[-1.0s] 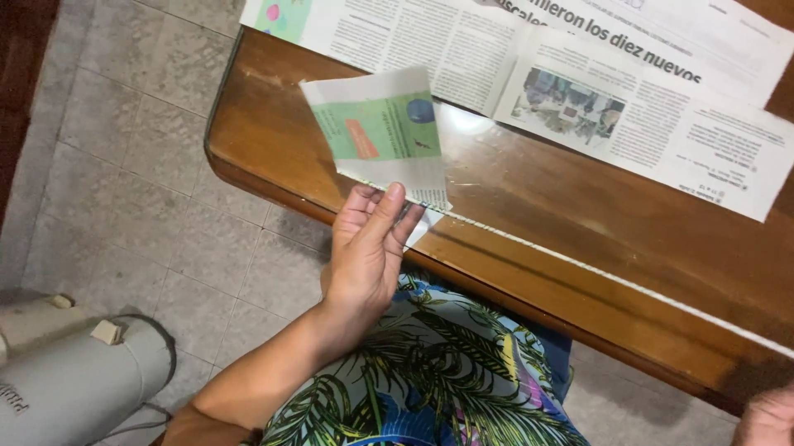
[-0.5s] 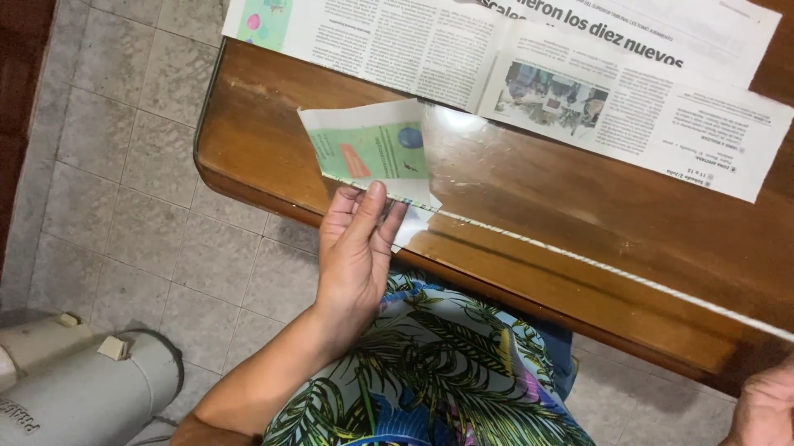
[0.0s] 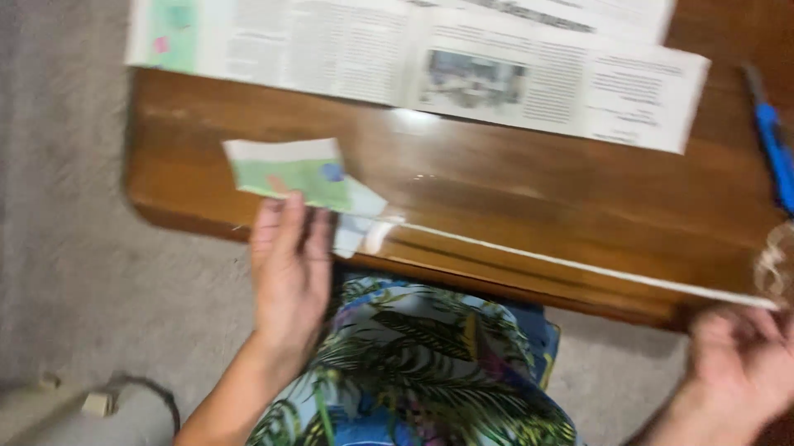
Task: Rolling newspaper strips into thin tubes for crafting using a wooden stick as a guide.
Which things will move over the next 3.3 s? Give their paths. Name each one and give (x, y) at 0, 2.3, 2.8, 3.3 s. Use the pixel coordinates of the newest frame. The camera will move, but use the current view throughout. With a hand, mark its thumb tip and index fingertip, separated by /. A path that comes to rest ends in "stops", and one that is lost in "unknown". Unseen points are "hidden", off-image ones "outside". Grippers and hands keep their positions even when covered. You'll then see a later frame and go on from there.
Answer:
newspaper strip with green printed end: (459, 238) (441, 238) (453, 244) (479, 234)
left hand: (297, 200)/(292, 192) (276, 200)/(274, 192) (274, 199)/(272, 189) (259, 194)/(258, 182)

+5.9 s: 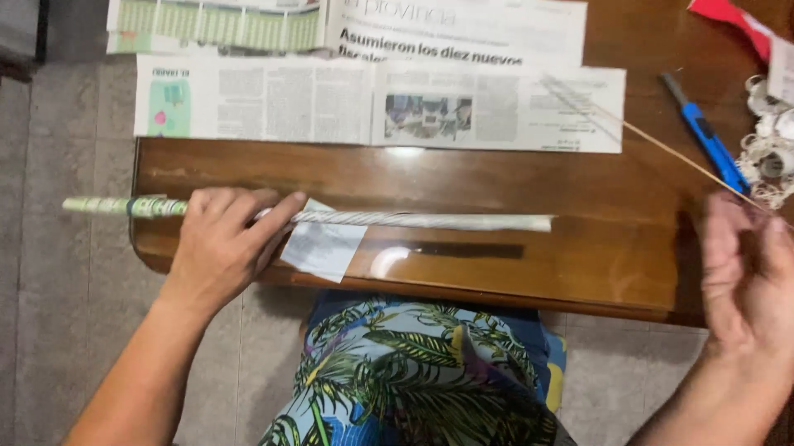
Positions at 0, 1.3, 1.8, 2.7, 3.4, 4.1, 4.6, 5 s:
newspaper strip with green printed end: (316, 216) (390, 250) (363, 231) (358, 252) (361, 232) (360, 221) (385, 223) (387, 216)
thin wooden stick: (658, 144) (595, 109) stops
left hand: (288, 219)/(300, 196) (377, 249)/(389, 243) (372, 246)/(367, 208) (372, 275)/(371, 205) (241, 252)/(245, 216) (289, 306)/(266, 224) (353, 239)/(367, 236) (346, 222)/(352, 224)
right hand: (769, 221)/(759, 215) (424, 261)/(418, 254) (429, 250)/(421, 221) (472, 245)/(460, 220) (522, 243)/(519, 230) (507, 240)/(483, 212) (457, 229)/(454, 224) (446, 221)/(430, 206)

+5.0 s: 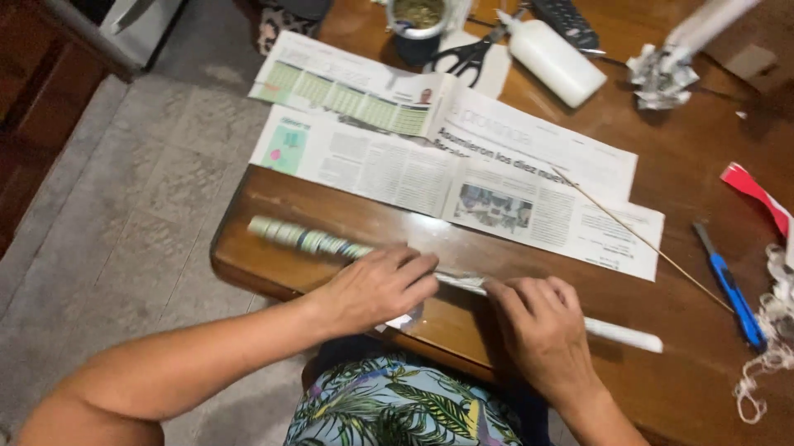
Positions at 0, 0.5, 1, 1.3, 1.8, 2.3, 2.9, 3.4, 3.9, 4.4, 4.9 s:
newspaper strip with green printed end: (454, 280) (432, 281) (432, 281) (432, 281) (439, 285) (444, 291) (449, 278) (416, 256) (440, 220) (442, 248) (446, 225)
left hand: (413, 277)/(422, 280) (155, 103)/(194, 92) (201, 120)/(252, 107) (302, 162)/(322, 135) (429, 289)/(431, 275) (416, 291)/(440, 276) (337, 213)/(353, 217) (283, 182)/(297, 170) (334, 219)/(331, 223) (320, 235)/(308, 243) (306, 233)/(307, 228)
right hand: (500, 298)/(490, 282) (728, 270)/(707, 221) (719, 254)/(688, 205) (725, 252)/(687, 202) (496, 315)/(497, 286) (494, 291)/(494, 281) (527, 289)/(523, 298) (514, 298)/(497, 299) (385, 253)/(377, 220) (368, 245)/(365, 233) (372, 242)/(368, 234)

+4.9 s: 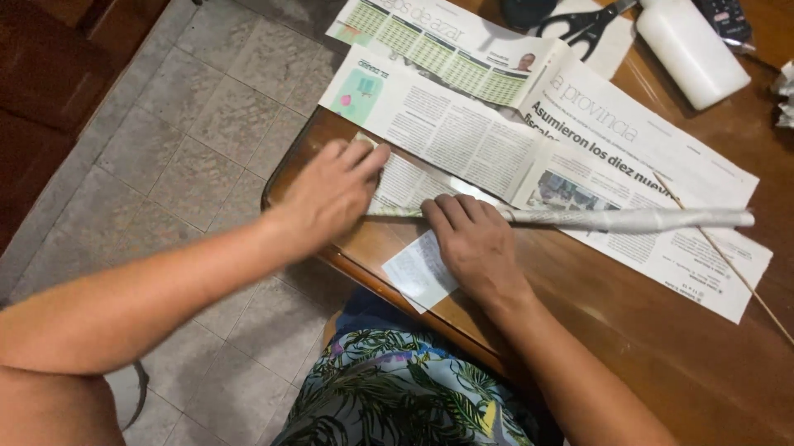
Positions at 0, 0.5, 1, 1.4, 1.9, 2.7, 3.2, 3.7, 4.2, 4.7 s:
newspaper strip with green printed end: (521, 216) (508, 230) (501, 238) (471, 226) (512, 257) (501, 260) (493, 257) (496, 253) (487, 251) (486, 253)
thin wooden stick: (727, 260) (727, 260) (727, 260) (727, 260) (727, 260) (718, 246) (717, 238) (648, 351) (599, 363) (584, 373)
left hand: (363, 193)/(365, 187) (413, 214)/(381, 170) (408, 216)/(375, 158) (376, 189)/(351, 137) (528, 305)/(570, 293) (546, 328)/(527, 289) (547, 328)/(526, 286) (544, 327)/(537, 246) (537, 331)/(523, 307) (532, 329)/(523, 308)
right hand: (433, 216)/(430, 207) (467, 261)/(467, 250) (533, 309)/(566, 290) (595, 346)/(606, 328) (594, 362)/(609, 353) (758, 309)/(759, 307) (782, 313)/(790, 313) (688, 361)/(668, 352) (582, 360)/(632, 339) (590, 365)/(600, 368)

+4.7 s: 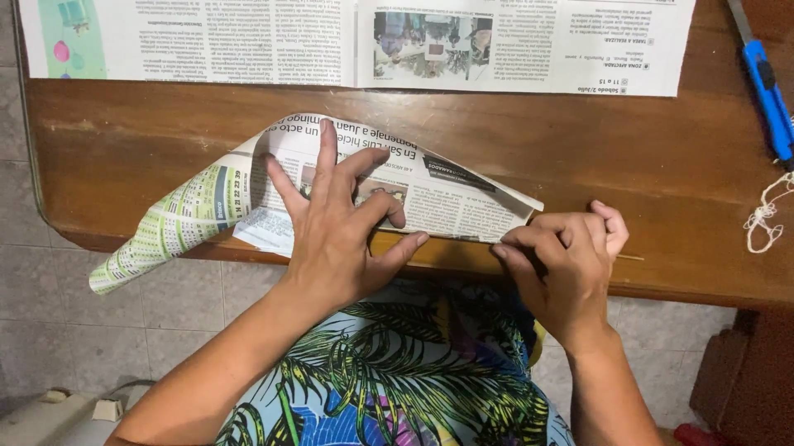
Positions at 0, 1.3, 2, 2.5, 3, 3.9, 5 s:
thin wooden stick: (502, 244) (503, 250) (506, 249) (517, 243) (519, 238) (494, 236) (437, 230)
left hand: (421, 234)/(395, 220) (420, 254)/(439, 245) (420, 253)/(439, 237) (422, 249)/(439, 233) (446, 253)/(466, 228) (431, 255)/(448, 237) (408, 236)/(399, 167)
right hand: (498, 240)/(509, 238) (496, 245)/(503, 248) (492, 234)/(507, 247) (481, 259)/(483, 245) (477, 255)/(484, 240) (589, 241)/(596, 235) (439, 271)/(455, 232)

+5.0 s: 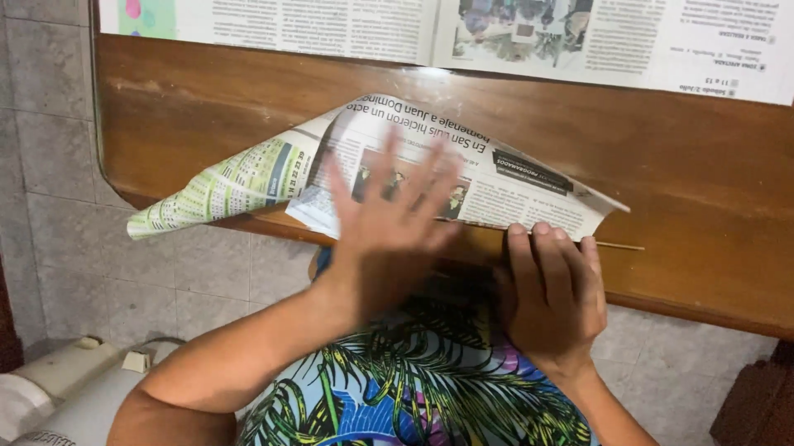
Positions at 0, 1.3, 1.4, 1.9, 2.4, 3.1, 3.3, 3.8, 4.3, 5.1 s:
newspaper strip with green printed end: (372, 161) (338, 142) (333, 136) (322, 131) (318, 129) (305, 122) (299, 122) (295, 115) (285, 112) (276, 102)
thin wooden stick: (502, 228) (503, 214) (498, 211) (513, 208) (507, 202) (499, 180) (496, 179) (517, 173) (513, 153) (491, 133)
left hand: (460, 229)/(465, 156) (384, 168)/(325, 78) (380, 169)/(283, 79) (348, 156)/(273, 73) (329, 142)/(266, 67) (289, 128)/(227, 59) (281, 125)/(227, 58) (258, 126)/(218, 59) (237, 119)/(189, 55) (243, 110)/(194, 44)
right hand: (497, 271)/(517, 231) (448, 265)/(493, 207) (446, 258)/(493, 199) (450, 244)/(481, 201) (428, 247)/(476, 183) (423, 235)/(469, 165) (431, 232)/(460, 174) (424, 217)/(458, 159) (416, 206)/(448, 147) (400, 189)/(419, 125)

